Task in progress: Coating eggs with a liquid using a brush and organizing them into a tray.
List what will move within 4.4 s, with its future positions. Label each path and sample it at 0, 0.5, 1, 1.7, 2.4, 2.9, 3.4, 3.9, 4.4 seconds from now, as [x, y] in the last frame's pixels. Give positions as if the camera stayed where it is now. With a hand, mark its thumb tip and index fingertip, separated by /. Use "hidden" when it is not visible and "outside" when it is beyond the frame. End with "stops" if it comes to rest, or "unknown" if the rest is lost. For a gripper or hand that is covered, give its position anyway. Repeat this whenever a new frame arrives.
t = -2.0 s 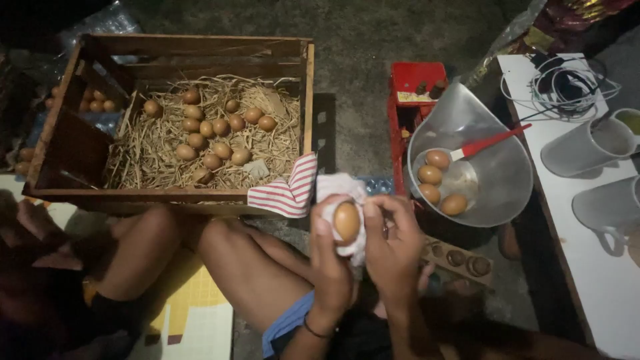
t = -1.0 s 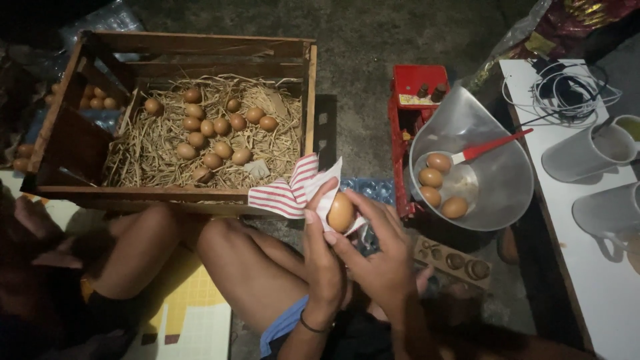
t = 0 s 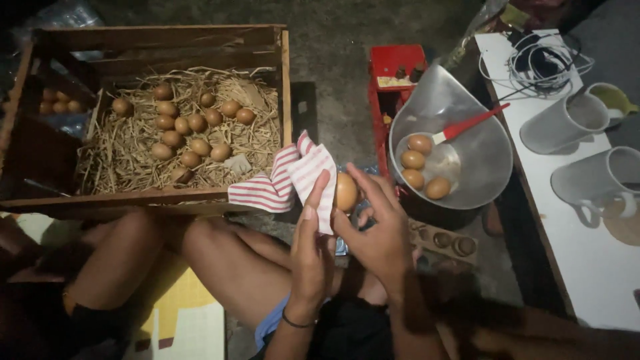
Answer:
brown egg: [345, 191] [329, 188] [390, 168] [440, 151] [436, 162] [436, 169] stops
red and white striped cloth: [313, 180] [300, 187] [302, 207] [309, 210] [304, 214] [299, 214] [266, 208] [258, 224] [258, 227]
left hand: [313, 213]/[327, 175] [292, 212]/[308, 182] [278, 209]/[299, 184] [285, 213]/[308, 189] [280, 214]/[304, 192] [274, 214]/[296, 191] [238, 214]/[256, 192] [219, 219]/[254, 210] [209, 220]/[242, 204]
right hand: [339, 216]/[349, 168] [322, 213]/[334, 166] [410, 23]/[425, 27] [444, 166]/[446, 148] [439, 178]/[443, 165] [463, 147]/[472, 123] [518, 165]/[521, 153] [508, 192]/[518, 194] [505, 213]/[507, 209]

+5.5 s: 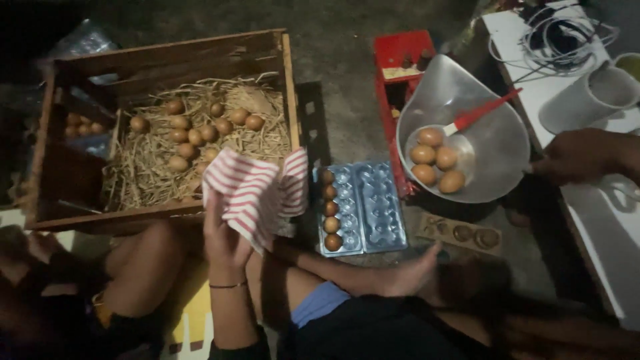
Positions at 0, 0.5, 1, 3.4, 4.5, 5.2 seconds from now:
brown egg: [446, 157] [446, 157] [446, 157] [476, 154] [467, 146] [486, 133]
red and white striped cloth: [245, 193] [262, 191] [268, 189] stops
left hand: [214, 193]/[234, 174] [229, 176]/[236, 172] [208, 213]/[211, 216] unknown

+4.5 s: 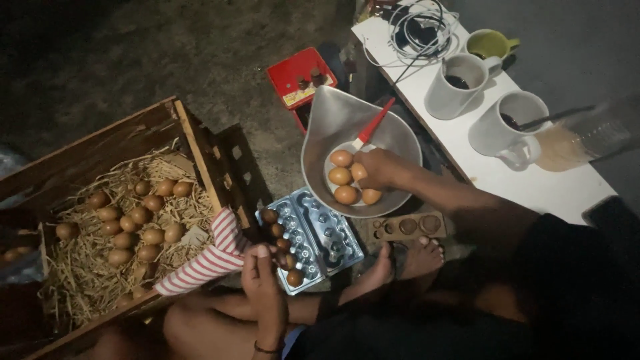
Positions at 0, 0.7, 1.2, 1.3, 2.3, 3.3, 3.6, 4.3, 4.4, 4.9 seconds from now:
brown egg: [359, 171] [367, 160] [324, 176] [313, 191] [306, 218] [303, 222] [298, 224] [294, 227] [293, 226] [286, 231]
red brush with white bristles: [373, 123] [373, 123] [373, 123] [373, 123] [369, 124] [373, 122] [375, 120] [368, 113] [362, 111] [346, 130]
left hand: [262, 250]/[275, 253] [295, 230]/[309, 230] [307, 203]/[294, 179] [302, 203]/[289, 183] [276, 216]/[296, 208] [271, 222]/[293, 212] [267, 225]/[293, 225] [258, 224]/[285, 218] [257, 225]/[283, 217] [244, 229]/[282, 227]
right hand: [365, 183]/[360, 170] [362, 180]/[361, 154] [316, 205]/[316, 172] [303, 222]/[303, 189] [374, 123]/[370, 114] [383, 119]/[374, 110] [384, 119]/[380, 109] [367, 125]/[361, 114] [361, 122]/[357, 117] [323, 143]/[319, 137]

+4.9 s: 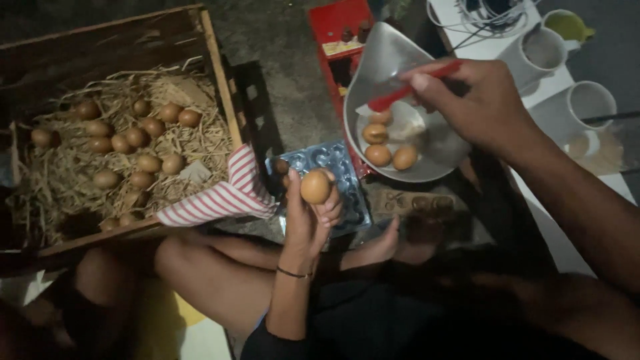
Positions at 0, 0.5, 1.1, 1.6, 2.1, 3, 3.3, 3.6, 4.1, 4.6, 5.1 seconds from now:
brown egg: [315, 186] [312, 185] [310, 186] [311, 188] [313, 187] [301, 185] [290, 183] [297, 187] [303, 185] [307, 190] [297, 181]
red brush with white bristles: [408, 89] [347, 185] [350, 180] [363, 154] [357, 186] [370, 154] [367, 176] [357, 193] [346, 189] [359, 172] [348, 220]
left hand: [290, 171]/[330, 177] [282, 172]/[321, 170] [283, 170]/[319, 175] [282, 171]/[317, 164] [281, 174]/[323, 173] [320, 192]/[295, 162] [296, 190]/[284, 161] [272, 184]/[307, 170] [277, 180]/[300, 161] [286, 182]/[316, 175] [269, 175]/[304, 168]
right hand: [418, 86]/[408, 81] [364, 184]/[349, 179] [358, 185]/[347, 178] [360, 155]/[364, 145] [355, 203]/[338, 192] [368, 174]/[349, 152] [365, 192]/[345, 181] [359, 208]/[339, 204] [356, 201]/[330, 185] [359, 179]/[342, 176] [345, 227]/[331, 222]

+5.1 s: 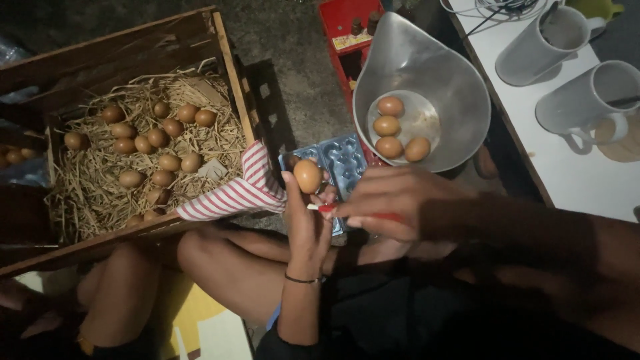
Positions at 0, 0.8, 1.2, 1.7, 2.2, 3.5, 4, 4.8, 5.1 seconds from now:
brown egg: [307, 176] [312, 180] [324, 183] [317, 185] [308, 183] [303, 175] [299, 173] [303, 178] [298, 179]
red brush with white bristles: [355, 213] [363, 196] [368, 162] [359, 198] [353, 190] [356, 186] [347, 209] [355, 181] [350, 194]
left hand: [279, 170]/[314, 163] [292, 171]/[313, 165] [298, 170]/[328, 171] [293, 175]/[316, 164] [295, 179]/[307, 163] [277, 170]/[313, 167] [271, 163]/[307, 157] [278, 169]/[307, 159] [264, 169]/[311, 168]
right hand: [354, 221]/[340, 215] [362, 204]/[344, 200] [369, 175]/[353, 161] [364, 209]/[341, 202] [363, 202]/[335, 189] [364, 198]/[337, 186] [355, 217]/[329, 208] [360, 192]/[333, 180] [359, 207]/[333, 194]

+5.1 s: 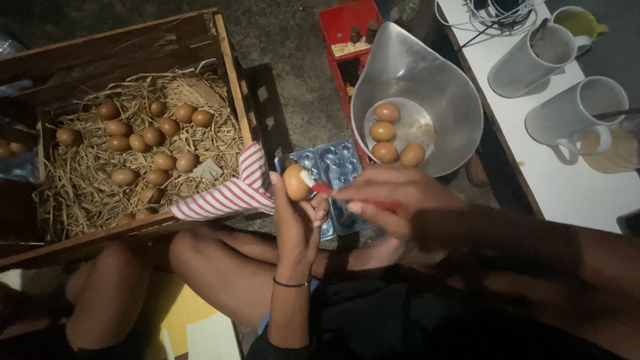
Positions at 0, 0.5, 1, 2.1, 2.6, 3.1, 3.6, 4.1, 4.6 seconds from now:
brown egg: [297, 182] [302, 183] [302, 182] [304, 185] [303, 187] [306, 189] [302, 192] [307, 194] [310, 200]
red brush with white bristles: [350, 196] [355, 178] [343, 216] [353, 184] [339, 217] [341, 197] [368, 179] [365, 213] [375, 177]
left hand: [264, 171]/[310, 172] [273, 171]/[308, 167] [278, 175]/[301, 167] [283, 177]/[304, 164] [285, 184]/[301, 167] [290, 183]/[308, 172] [290, 189]/[298, 176] [293, 193]/[303, 175] [295, 198]/[312, 181]
right hand: [359, 209]/[334, 195] [359, 184]/[338, 173] [351, 226]/[330, 216] [357, 201]/[340, 188] [361, 229]/[337, 218] [369, 222]/[347, 204] [374, 200]/[354, 184] [369, 233]/[353, 216] [381, 194]/[362, 176]

